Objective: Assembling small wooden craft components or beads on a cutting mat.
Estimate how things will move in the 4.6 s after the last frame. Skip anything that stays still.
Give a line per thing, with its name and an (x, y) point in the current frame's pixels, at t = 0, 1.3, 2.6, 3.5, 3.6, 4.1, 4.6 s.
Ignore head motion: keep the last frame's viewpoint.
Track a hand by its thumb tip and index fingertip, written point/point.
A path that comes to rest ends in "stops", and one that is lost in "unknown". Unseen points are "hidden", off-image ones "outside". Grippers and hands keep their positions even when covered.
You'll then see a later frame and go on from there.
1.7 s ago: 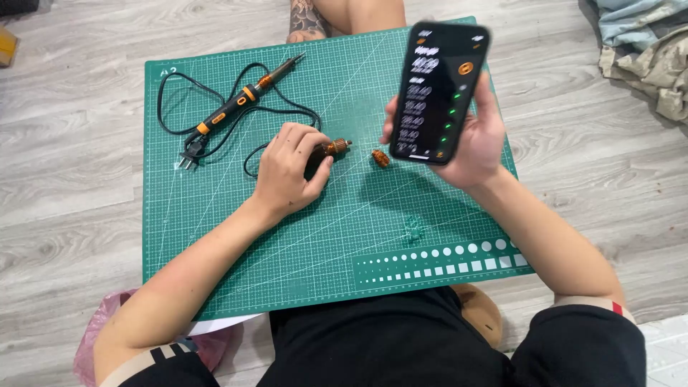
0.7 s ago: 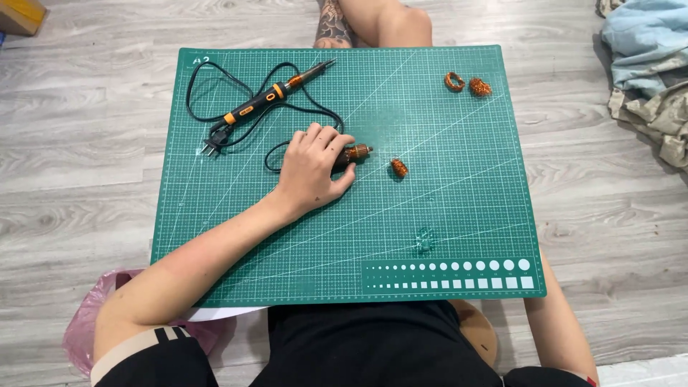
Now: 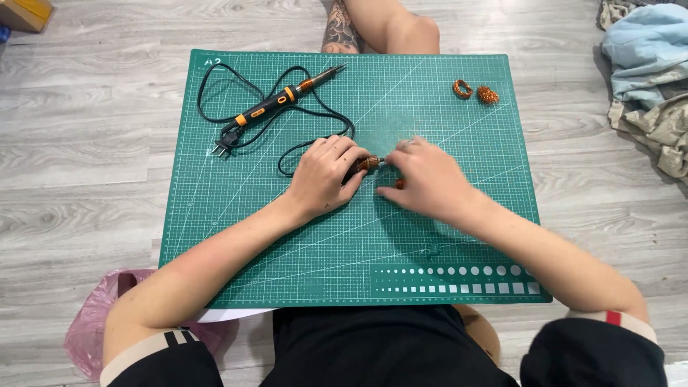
brown motor armature with copper windings: (362, 164) (367, 184) (376, 182) (359, 158) (357, 156) (357, 157) (352, 152)
small copper wire coil: (400, 183) hidden hidden (416, 168) (414, 166) (405, 175) (408, 173)
left hand: (366, 167)/(367, 154) (364, 188)/(378, 175) (375, 190)/(388, 171) (365, 165)/(362, 142) (365, 163)/(361, 142) (365, 165)/(364, 142) (360, 157)/(361, 139)
right hand: (385, 191)/(391, 164) (388, 137)/(390, 141) (397, 157)/(392, 158) (390, 174)/(382, 174) (393, 171)/(386, 172) (383, 180)/(372, 182) (386, 170)/(378, 171)

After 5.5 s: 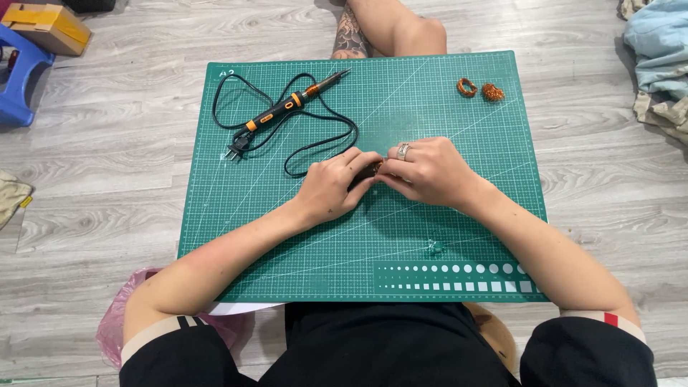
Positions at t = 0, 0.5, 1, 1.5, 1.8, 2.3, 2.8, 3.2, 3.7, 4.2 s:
brown motor armature with copper windings: (369, 171) (358, 156) (349, 150) (347, 150) (352, 160) (350, 156) (340, 143) (337, 141) (352, 154) (353, 155)
small copper wire coil: (403, 167) (399, 167) (388, 173) (387, 166) (391, 158) (385, 140) (384, 161) (393, 176) (394, 167) (382, 156)
left hand: (373, 177)/(379, 157) (366, 165)/(365, 145) (360, 153)/(359, 145) (360, 151)/(358, 146) (368, 164)/(366, 155) (362, 158)/(361, 150) (350, 143)/(351, 138) (346, 142)/(347, 137) (353, 155)/(359, 151) (355, 156)/(362, 155)
right hand: (379, 170)/(388, 170) (385, 169)/(387, 167) (379, 181)/(376, 169) (379, 178)/(384, 161) (383, 167)/(384, 153) (388, 142)/(391, 137) (390, 160)/(382, 153) (388, 188)/(384, 172) (389, 174)/(388, 166) (383, 161)/(390, 155)

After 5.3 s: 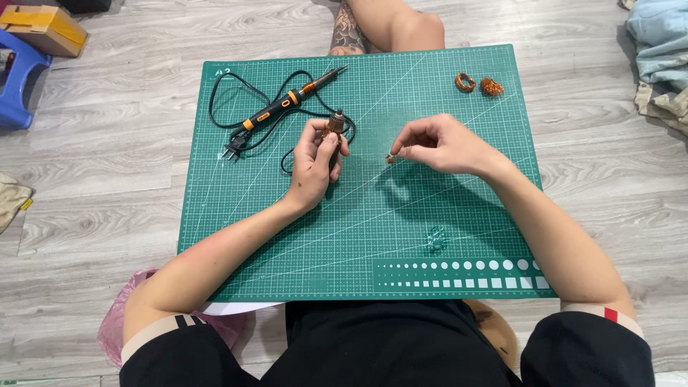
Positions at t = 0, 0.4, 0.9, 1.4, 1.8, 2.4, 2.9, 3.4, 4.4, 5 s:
brown motor armature with copper windings: (332, 134) (330, 133) (322, 131) (337, 140) (340, 140) (328, 135) (341, 158) (326, 134) stops
small copper wire coil: (391, 158) (390, 153) (393, 146) (422, 135) (426, 127) (429, 127) (430, 127) (410, 125) (432, 141) (421, 107)
left hand: (331, 133)/(338, 128) (328, 131)/(336, 127) (320, 128)/(328, 124) (339, 140)/(345, 136) (341, 142)/(346, 136) (326, 134)/(334, 130) (348, 159)/(352, 152) (323, 131)/(331, 127) (315, 128)/(324, 124) (322, 131)/(329, 127)
right hand: (406, 153)/(396, 156) (393, 166)/(392, 156) (403, 149)/(405, 147) (391, 146)/(400, 143) (392, 135)/(397, 122) (396, 152)/(392, 153) (399, 133)/(398, 124) (410, 127)/(405, 119) (416, 154)/(405, 145) (425, 109)/(423, 98)

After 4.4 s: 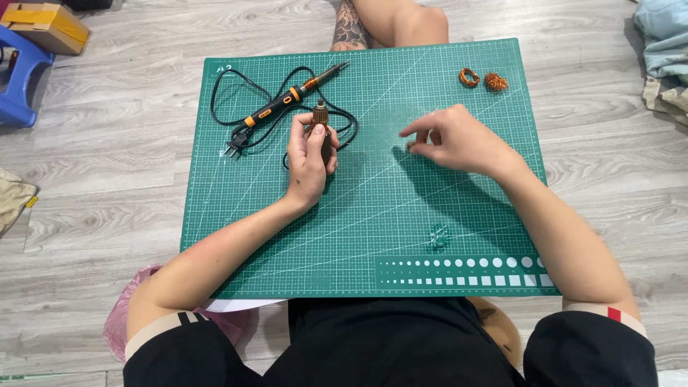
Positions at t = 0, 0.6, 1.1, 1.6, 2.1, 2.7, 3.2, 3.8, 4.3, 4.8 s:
brown motor armature with copper windings: (320, 127) (325, 129) (343, 142) (360, 164) (340, 146) (343, 155) (364, 173) (363, 188) (361, 181) (338, 143)
small copper wire coil: (434, 137) (423, 102) (445, 111) (430, 94) (427, 96) (389, 141) (412, 107) (449, 124) (447, 127) (404, 195)
left hand: (315, 125)/(324, 121) (322, 128)/(329, 123) (343, 143)/(351, 138) (369, 170)/(371, 164) (362, 158)/(352, 138) (363, 155)/(354, 134) (369, 179)/(375, 170) (371, 189)/(381, 179) (366, 184)/(378, 167) (347, 153)/(350, 136)
right hand: (418, 150)/(407, 141) (426, 104)/(425, 93) (415, 111)/(415, 103) (437, 90)/(447, 94) (432, 93)/(443, 94) (392, 140)/(387, 121) (419, 104)/(414, 101) (427, 96)/(428, 97) (427, 99)/(421, 100) (411, 188)/(408, 194)

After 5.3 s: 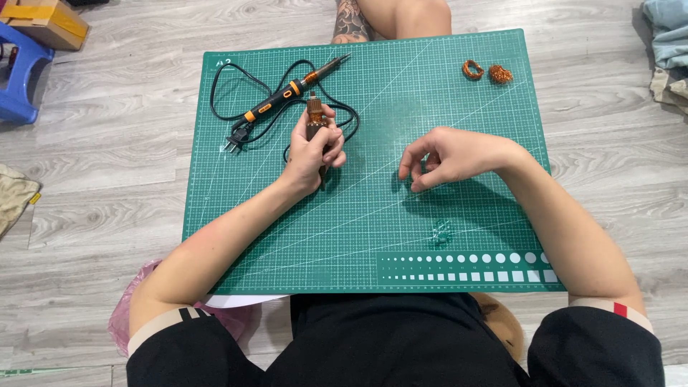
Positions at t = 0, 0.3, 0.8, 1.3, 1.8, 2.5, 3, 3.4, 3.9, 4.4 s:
brown motor armature with copper windings: (315, 121) (344, 140) (350, 151) (344, 147) (332, 138) (316, 133) (315, 132) (315, 131) (317, 134) (330, 140)
small copper wire coil: (428, 164) (409, 163) (400, 154) (429, 124) (435, 124) (440, 117) (430, 92) (444, 117) (466, 112) (468, 102)
left hand: (338, 131)/(333, 114) (372, 155)/(362, 146) (375, 158)/(370, 152) (369, 151)/(365, 151) (355, 137)/(354, 141) (340, 126)/(339, 131) (340, 129)/(338, 129) (340, 129)/(338, 127) (344, 132)/(342, 131) (357, 141)/(354, 144)
right hand: (418, 190)/(411, 183) (410, 169)/(406, 167) (399, 157)/(398, 155) (407, 138)/(406, 130) (417, 138)/(409, 136) (420, 130)/(406, 122) (433, 94)/(428, 84) (440, 119)/(437, 116) (452, 78)/(452, 71) (459, 64)/(459, 55)

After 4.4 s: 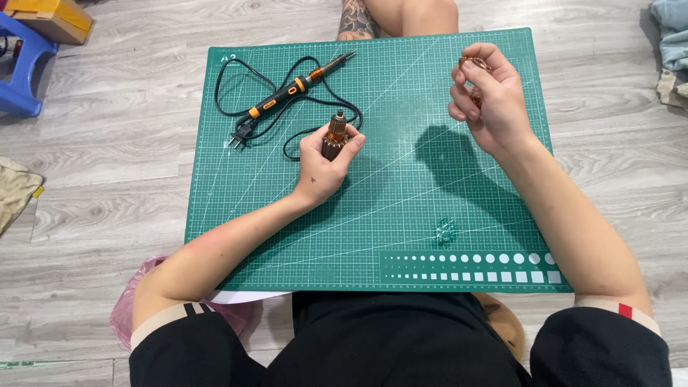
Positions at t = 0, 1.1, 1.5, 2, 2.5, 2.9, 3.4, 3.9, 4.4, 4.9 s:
brown motor armature with copper windings: (334, 138) (333, 147) (365, 186) (299, 119) (324, 128) (316, 121) (315, 122) (342, 137) (314, 121) (335, 138)
small copper wire coil: (474, 100) (502, 67) (452, 73) (440, 111) (465, 161) (460, 159) (443, 151) (428, 143) (443, 126) (457, 109)
left hand: (362, 139)/(358, 142) (360, 149)/(359, 148) (386, 193)/(383, 189) (325, 114)/(324, 115) (351, 124)/(347, 128) (341, 118)/(339, 122) (338, 117)/(338, 124) (367, 138)/(360, 143) (336, 115)/(333, 126) (356, 135)/(349, 144)
right hand: (466, 61)/(466, 52) (446, 78)/(442, 83) (451, 79)/(454, 75) (443, 116)/(441, 110) (465, 155)/(462, 159) (447, 188)/(438, 190) (452, 123)/(449, 127) (403, 143)/(387, 144) (458, 123)/(451, 126) (372, 164)/(359, 154)

